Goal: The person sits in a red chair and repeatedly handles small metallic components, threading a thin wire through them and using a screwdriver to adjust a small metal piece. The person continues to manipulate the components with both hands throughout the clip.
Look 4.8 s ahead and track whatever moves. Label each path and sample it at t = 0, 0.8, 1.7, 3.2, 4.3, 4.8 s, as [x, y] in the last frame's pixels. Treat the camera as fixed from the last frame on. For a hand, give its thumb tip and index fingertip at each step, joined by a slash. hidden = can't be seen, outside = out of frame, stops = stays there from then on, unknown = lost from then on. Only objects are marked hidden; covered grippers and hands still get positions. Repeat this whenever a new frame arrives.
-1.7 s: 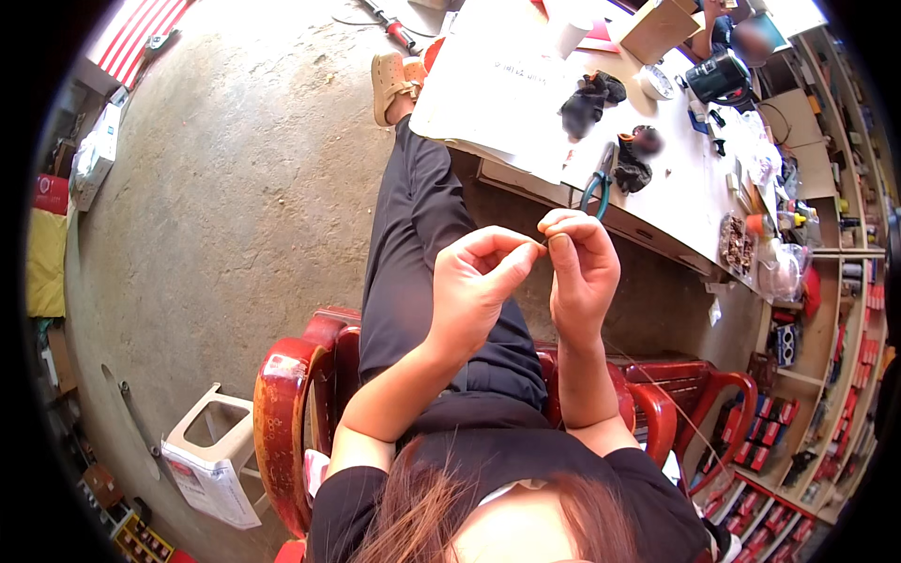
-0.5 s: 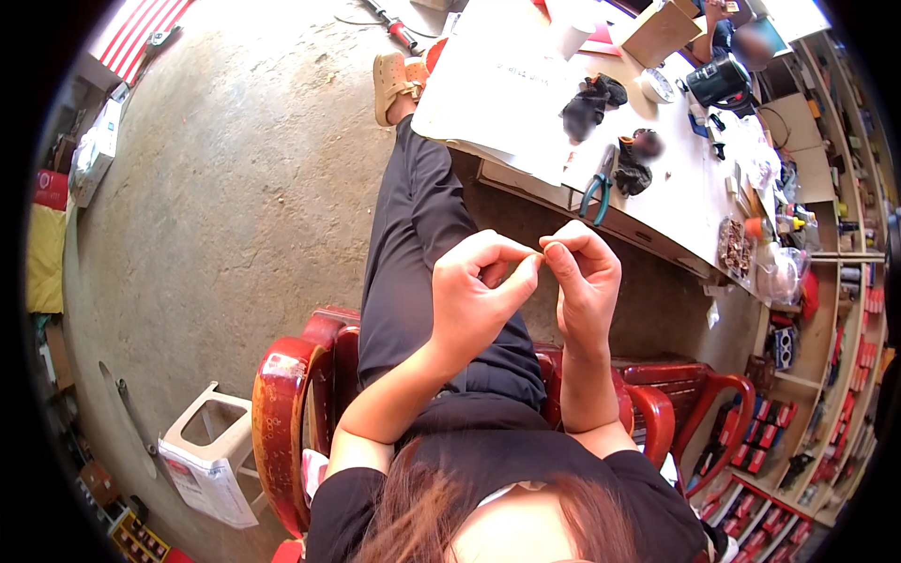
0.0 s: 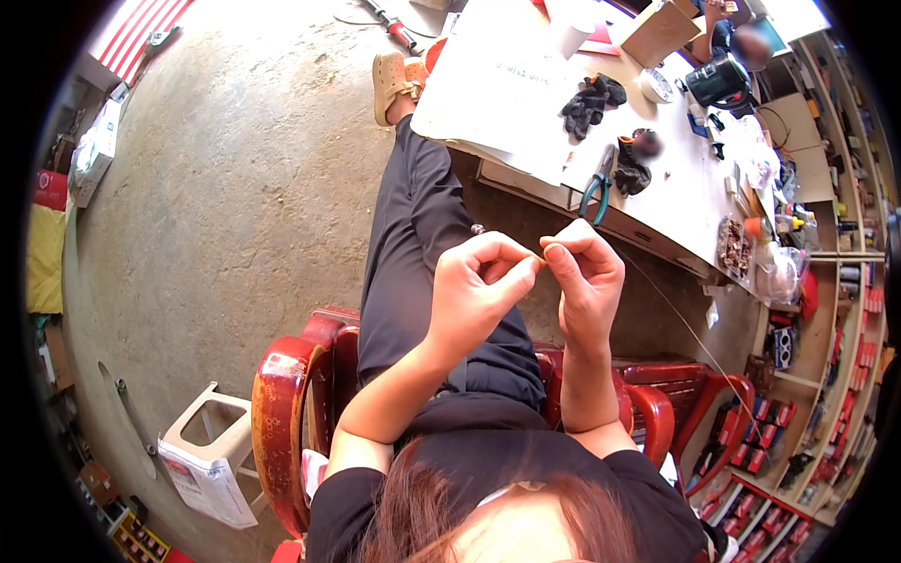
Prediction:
small copper-colored metal piece: [570, 159] [570, 159] [570, 159] [558, 166] [528, 219] [517, 220]
long thin copper wire: [648, 281] hidden [632, 350] hidden [663, 277] hidden
left hand: [529, 264]/[531, 264] [531, 267]/[531, 268] [534, 259]/[535, 244] [504, 240]/[500, 246] [513, 242]/[513, 242] [515, 239]/[516, 242]
right hand: [546, 250]/[545, 245] [539, 260]/[533, 247] [550, 248]/[550, 253] [568, 169]/[567, 167] [545, 223]/[533, 213] [537, 235]/[526, 214]

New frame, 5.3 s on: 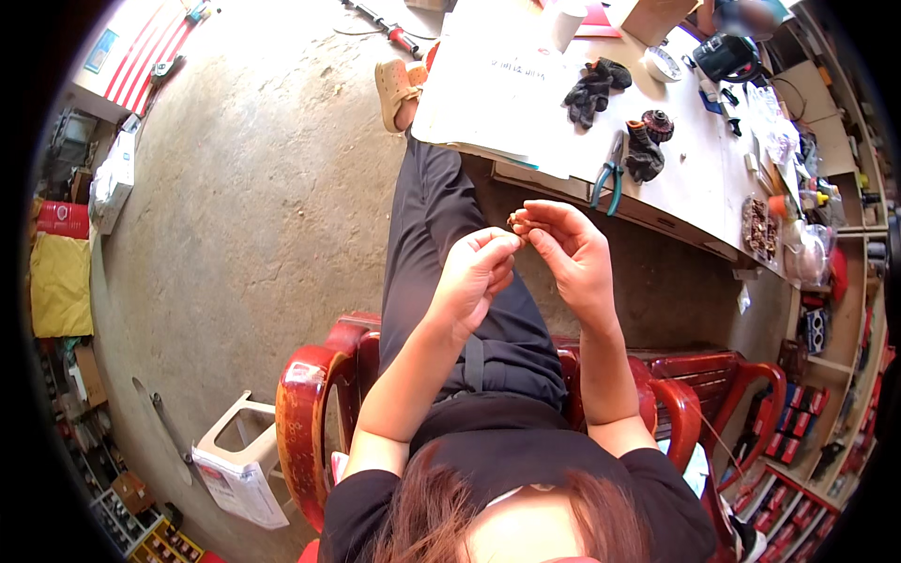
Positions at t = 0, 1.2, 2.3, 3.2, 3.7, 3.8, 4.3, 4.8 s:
small silver metal component: [511, 222] [521, 247] [513, 240] [335, 253] [244, 264] stops
small copper-colored metal piece: [518, 218] [526, 241] [523, 239] [530, 242] [517, 252] [511, 248] [478, 287] [440, 332]
left hand: [512, 239]/[517, 244] [513, 240]/[515, 239] [508, 227]/[511, 223] [519, 248]/[521, 245] [509, 250]/[510, 253] [501, 244]/[503, 247] [464, 291]/[460, 294] [416, 358]/[413, 357]
right hand: [533, 231]/[528, 206] [539, 247]/[535, 237] [534, 248]/[535, 239] [539, 248]/[544, 236] [529, 257]/[525, 248] [522, 255]/[516, 247] [481, 251]/[480, 240] [470, 312]/[439, 309]

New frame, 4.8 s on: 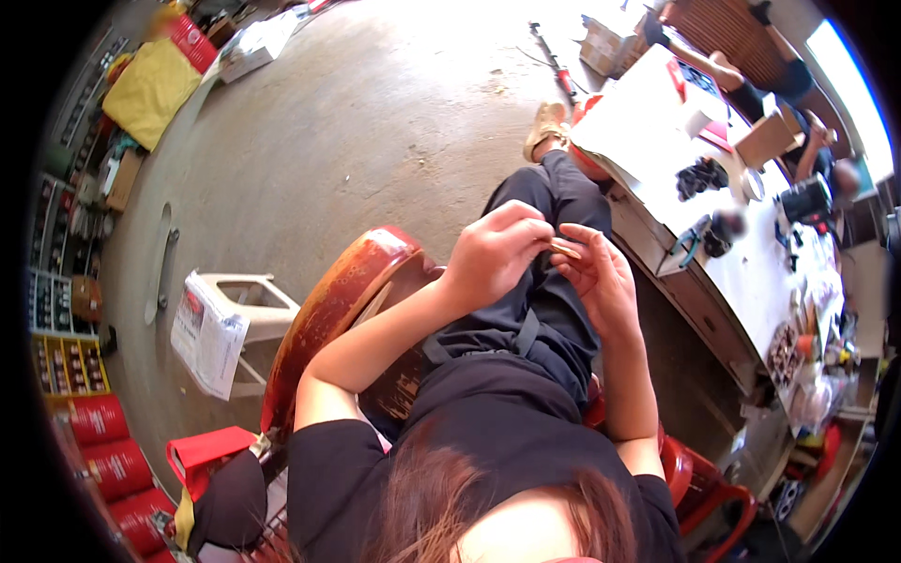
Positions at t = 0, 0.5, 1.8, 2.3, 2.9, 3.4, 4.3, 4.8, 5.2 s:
small silver metal component: [346, 177] [346, 177] [346, 177] [346, 177] [346, 177] [346, 177] [420, 100] [575, 114] [651, 215]
small copper-colored metal piece: [559, 245] [573, 245] [555, 189] [528, 169] [449, 137] [444, 125] [438, 109] [585, 122] [637, 209]
left hand: [541, 244]/[543, 237] [569, 253]/[567, 248] [542, 190]/[544, 182] [509, 170]/[508, 167] [437, 156]/[433, 150] [357, 199]/[346, 193] [424, 123]/[422, 119] [559, 125]/[566, 110] [565, 195]/[575, 195]
right hand: [592, 236]/[566, 228] [585, 263]/[590, 248] [558, 190]/[557, 194] [530, 178]/[532, 144] [457, 136]/[457, 135] [367, 113]/[362, 122] [444, 107]/[441, 108] [591, 118]/[589, 121] [654, 205]/[643, 207]

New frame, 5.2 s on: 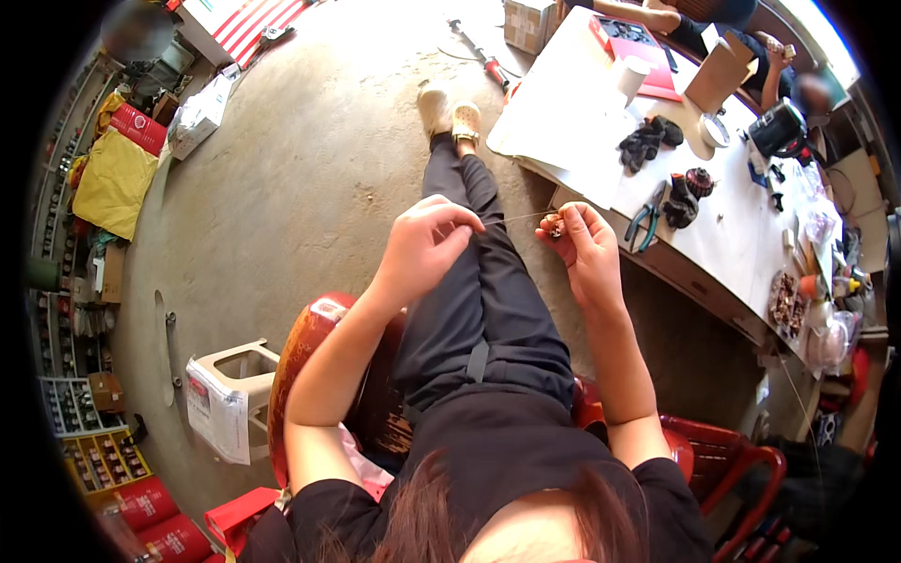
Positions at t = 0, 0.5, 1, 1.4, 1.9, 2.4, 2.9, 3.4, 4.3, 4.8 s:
small silver metal component: [555, 232] [526, 267] [510, 242] [504, 242] [506, 249] [503, 248] [488, 234] [496, 247] hidden hidden
small copper-colored metal piece: [553, 218] [533, 260] [530, 244] [528, 240] [526, 241] [530, 236] [531, 238] [526, 236] [486, 303] [477, 311]
left hand: [463, 232]/[475, 227] [421, 251]/[419, 233] [526, 261]/[522, 237] [520, 262]/[516, 248] [520, 268]/[511, 255] [519, 268]/[509, 254] [498, 252]/[497, 242] [507, 266]/[501, 255] [452, 253]/[474, 267] [467, 259]/[492, 267]
right hand: [572, 208]/[560, 213] [545, 248]/[534, 256] [541, 242]/[533, 250] [545, 234]/[538, 240] [543, 234]/[535, 239] [548, 229]/[540, 232] [547, 227]/[539, 233] [543, 226]/[537, 231] [490, 297]/[489, 300] [486, 297]/[485, 284]

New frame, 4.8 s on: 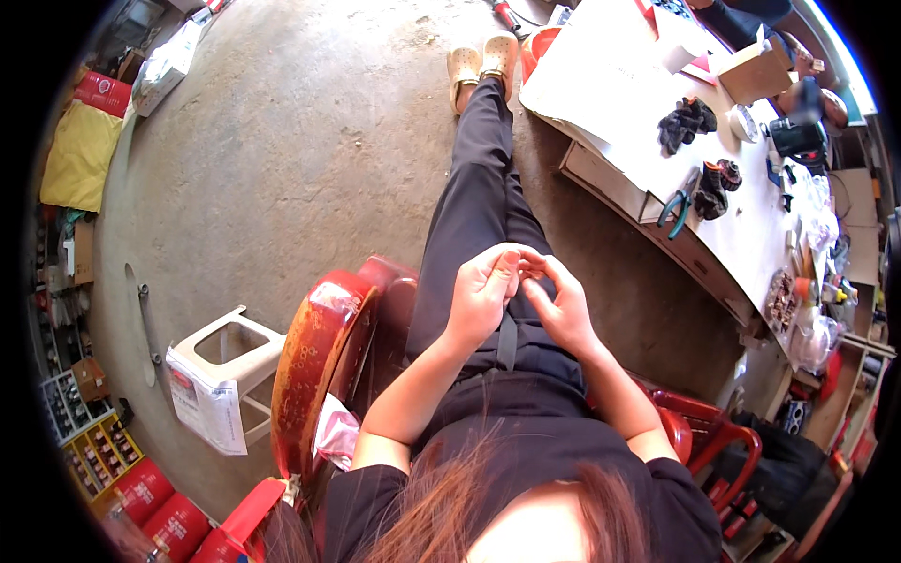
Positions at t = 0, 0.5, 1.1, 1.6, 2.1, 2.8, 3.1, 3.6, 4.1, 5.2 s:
small silver metal component: hidden [489, 320] [507, 283] hidden hidden hidden [507, 249] [510, 254] hidden hidden
small copper-colored metal piece: [508, 296] [501, 311] [515, 296] [505, 304] [508, 296] [530, 283] [499, 287] [513, 282] hidden [562, 253]
left hand: [516, 247]/[539, 256] [479, 218]/[503, 224] [402, 265]/[404, 246] [502, 235]/[518, 243] [523, 244]/[531, 242] [510, 248]/[518, 247] [489, 233]/[502, 234] [483, 271]/[486, 255] [529, 271]/[532, 259] [566, 266]/[570, 260]
right hand: [522, 283]/[521, 267] [504, 311]/[507, 309] [520, 290]/[519, 289] [510, 307]/[515, 305] [515, 299]/[514, 295] [544, 279]/[532, 247] [510, 283]/[501, 276] [527, 274]/[515, 274] [528, 277]/[519, 271] [576, 266]/[581, 254]

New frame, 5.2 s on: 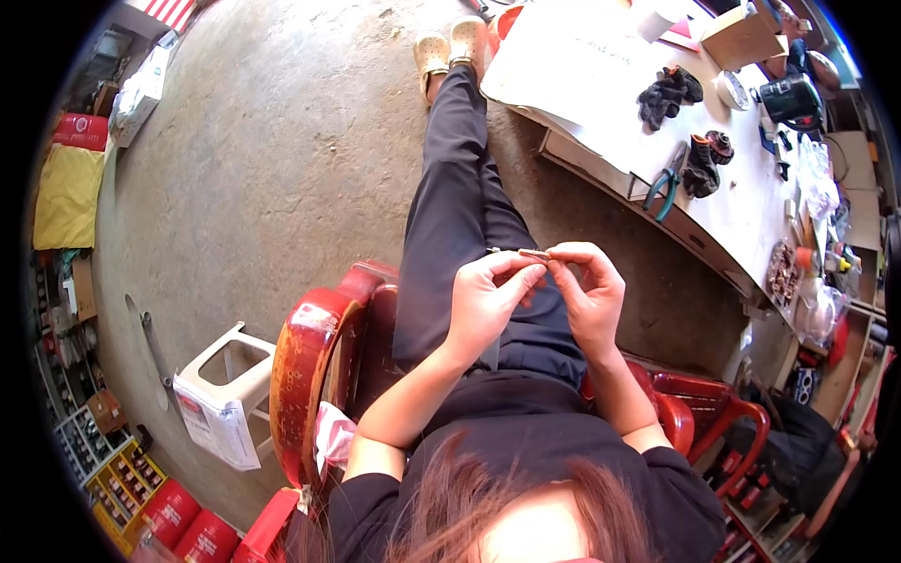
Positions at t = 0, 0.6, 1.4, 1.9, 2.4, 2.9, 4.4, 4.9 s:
small copper-colored metal piece: [535, 255] [526, 253] [532, 257] [531, 252] [531, 264] [533, 260] [554, 270] [556, 252]
left hand: [539, 268]/[544, 261] [534, 266]/[537, 263] [532, 274]/[537, 266] [524, 268]/[525, 266] [518, 269]/[516, 270] [522, 269]/[522, 268] [540, 263]/[537, 260] [546, 269]/[542, 268]
right hand: [550, 267]/[556, 254] [548, 269]/[542, 245] [550, 261]/[548, 255] [547, 255]/[547, 248] [547, 262]/[547, 258] [553, 257]/[551, 252] [574, 268]/[571, 260] [578, 254]/[576, 244]

